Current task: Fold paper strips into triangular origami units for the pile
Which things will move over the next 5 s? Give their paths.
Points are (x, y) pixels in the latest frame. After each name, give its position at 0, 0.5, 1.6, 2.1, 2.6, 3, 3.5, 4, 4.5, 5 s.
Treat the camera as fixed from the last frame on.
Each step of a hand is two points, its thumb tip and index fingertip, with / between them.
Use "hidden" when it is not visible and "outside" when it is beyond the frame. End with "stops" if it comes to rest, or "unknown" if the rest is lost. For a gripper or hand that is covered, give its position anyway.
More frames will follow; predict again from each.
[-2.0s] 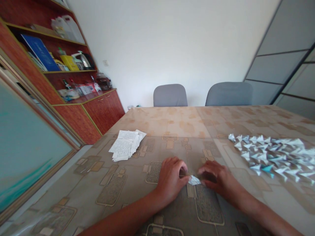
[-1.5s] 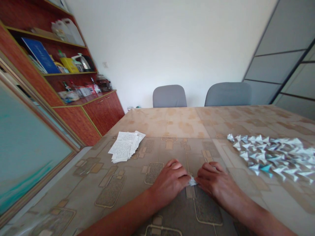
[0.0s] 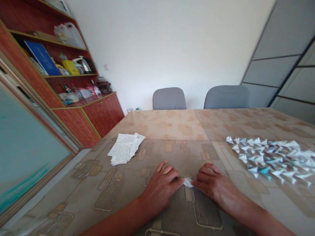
left hand: (181, 186)/(185, 183) (185, 188)/(186, 183) (183, 185)/(184, 190) (187, 187)/(186, 185) (189, 189)/(187, 188) (188, 187)/(188, 186) (188, 186)/(188, 186) (189, 186)/(188, 187) (187, 185)/(187, 186) (187, 184)/(185, 186)
right hand: (194, 187)/(195, 190) (194, 180)/(196, 187) (195, 185)/(191, 181) (191, 187)/(190, 189) (191, 186)/(191, 190) (191, 185)/(190, 189) (190, 184)/(191, 189) (190, 184)/(191, 190) (191, 182)/(190, 188) (191, 182)/(190, 188)

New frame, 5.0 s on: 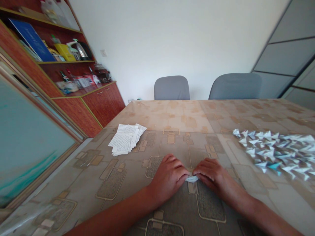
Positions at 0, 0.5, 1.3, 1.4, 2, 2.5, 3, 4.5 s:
left hand: (190, 176)/(188, 177) (187, 173)/(186, 177) (190, 177)/(187, 176) (191, 179)/(185, 176) (187, 179)/(186, 179) (186, 177)/(184, 178) (183, 177)/(181, 178) (184, 194)/(190, 184)

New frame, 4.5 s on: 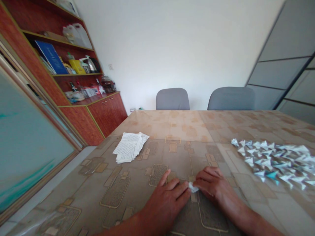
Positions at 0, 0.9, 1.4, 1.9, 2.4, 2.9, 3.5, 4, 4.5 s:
left hand: (187, 202)/(192, 193) (183, 197)/(186, 190) (183, 197)/(186, 190) (189, 202)/(192, 197) (189, 203)/(193, 195) (189, 205)/(192, 197) (190, 207)/(194, 196) (187, 201)/(189, 196) (193, 210)/(194, 200)
right hand: (195, 188)/(195, 191) (193, 193)/(193, 195) (192, 189)/(192, 193) (202, 184)/(200, 182) (191, 186)/(190, 190) (192, 181)/(192, 183) (197, 183)/(193, 185) (192, 182)/(194, 186) (192, 182)/(193, 186)

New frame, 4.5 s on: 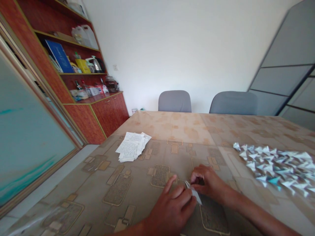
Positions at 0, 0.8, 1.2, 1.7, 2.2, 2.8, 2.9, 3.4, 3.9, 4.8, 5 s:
small white folded origami paper: (194, 193) (193, 192) (194, 194) (193, 177) (197, 184) (197, 186) (197, 186) (194, 183) (195, 189) (195, 183) (194, 183)
left hand: (194, 211)/(196, 202) (195, 209)/(195, 205) (188, 203)/(195, 202) (192, 176)/(189, 178) (193, 180)/(193, 173) (193, 174)/(190, 184) (192, 173)/(189, 182) (194, 175)/(189, 179) (196, 181)/(190, 179) (194, 181)/(194, 184) (193, 181)/(192, 184)
right hand: (194, 184)/(194, 188) (186, 176)/(190, 181) (197, 187)/(194, 188) (195, 173)/(196, 178) (199, 180)/(199, 188) (198, 181)/(201, 192) (198, 180)/(201, 191) (199, 182)/(194, 182) (198, 188)/(194, 193) (198, 182)/(199, 187) (197, 183)/(200, 187)

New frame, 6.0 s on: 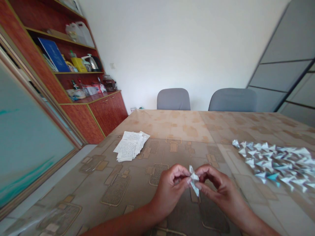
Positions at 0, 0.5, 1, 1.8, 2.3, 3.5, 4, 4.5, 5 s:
small white folded origami paper: (194, 181) (194, 182) (193, 184) (193, 183) (191, 184) (190, 187) (191, 182) (194, 183) (192, 180)
right hand: (195, 182)/(197, 182) (195, 184)/(196, 185) (193, 182)/(198, 186) (196, 178)/(196, 188) (195, 179)/(198, 189) (192, 182)/(197, 191) (195, 178)/(198, 186) (196, 180)/(200, 188) (195, 180)/(198, 186)

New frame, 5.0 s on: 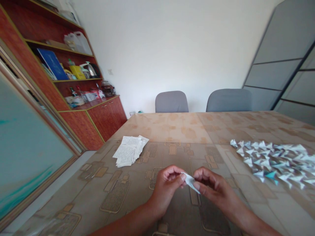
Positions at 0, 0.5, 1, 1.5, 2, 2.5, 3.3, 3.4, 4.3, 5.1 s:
small white folded origami paper: (191, 182) (192, 173) (188, 176) (192, 184) (192, 182) (191, 176) stops
left hand: (188, 174)/(186, 178) (188, 174)/(187, 175) (190, 175)/(189, 178) (190, 177)/(190, 174) (191, 182)/(188, 182) (193, 181)/(189, 183) (195, 182)/(190, 186) (195, 182)/(190, 186) (194, 179)/(186, 183) (195, 183)/(191, 189)
right hand: (193, 182)/(197, 188) (198, 177)/(199, 183) (194, 186)/(191, 188) (197, 188)/(189, 186) (196, 186)/(193, 190) (195, 180)/(195, 184) (193, 183)/(196, 185) (192, 183)/(195, 187) (195, 183)/(197, 185) (194, 182)/(198, 182)

